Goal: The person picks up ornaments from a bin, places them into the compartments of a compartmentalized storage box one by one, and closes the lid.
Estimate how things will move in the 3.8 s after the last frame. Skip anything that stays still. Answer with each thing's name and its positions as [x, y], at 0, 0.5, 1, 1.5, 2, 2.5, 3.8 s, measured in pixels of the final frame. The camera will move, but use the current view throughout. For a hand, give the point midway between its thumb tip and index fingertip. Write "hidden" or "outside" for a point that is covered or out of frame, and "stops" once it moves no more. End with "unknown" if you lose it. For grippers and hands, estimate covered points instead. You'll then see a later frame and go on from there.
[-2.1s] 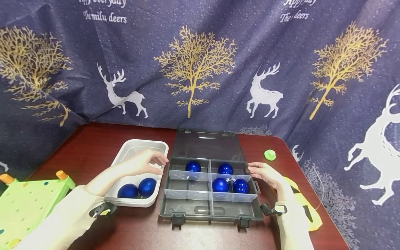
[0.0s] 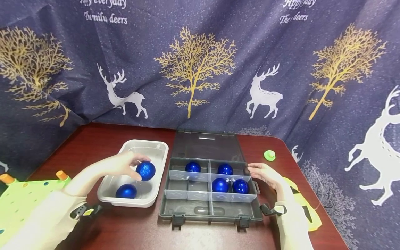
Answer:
glittery blue ball ornament: [146, 171] [164, 157] [186, 163] [199, 175] [202, 180] stops
left hand: [145, 172] [163, 157] [185, 163] [199, 176] [203, 181] [204, 182] [204, 184]

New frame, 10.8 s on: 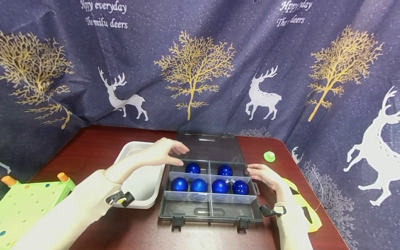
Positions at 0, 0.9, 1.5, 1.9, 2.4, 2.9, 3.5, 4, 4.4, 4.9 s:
left hand: [185, 158] [179, 120] [176, 134] [178, 139] [177, 144] [177, 142] [173, 146] [173, 147] unknown

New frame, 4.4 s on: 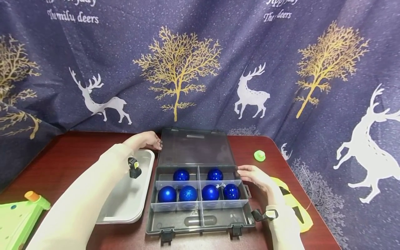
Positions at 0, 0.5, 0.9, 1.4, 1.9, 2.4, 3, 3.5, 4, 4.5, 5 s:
gray storage box with hinged lid: [200, 185] [200, 181] [199, 177] [199, 177] [199, 183] [199, 191] [199, 195] stops
right hand: [237, 172] [237, 172] [237, 171] [238, 171] [239, 170] [249, 162] [248, 169] [248, 178] [247, 184] [246, 186] [244, 178]

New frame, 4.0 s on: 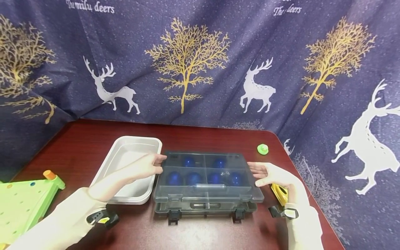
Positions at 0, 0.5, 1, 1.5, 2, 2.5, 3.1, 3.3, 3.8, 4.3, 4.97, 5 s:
left hand: [163, 165] [168, 170] [168, 168] [172, 175] [172, 193] [171, 219] [164, 239] [163, 234] [167, 228] [168, 229] [165, 220] [165, 218]
right hand: [251, 174] [250, 176] [248, 169] [207, 169] [181, 193] [182, 196] stops

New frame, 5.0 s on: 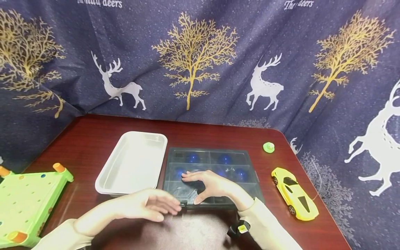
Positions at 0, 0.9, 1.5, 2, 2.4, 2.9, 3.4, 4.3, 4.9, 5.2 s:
left hand: [171, 213] [180, 204] [180, 204] [180, 204] [184, 200] [216, 194] [237, 222] [240, 223] [243, 223] [243, 222]

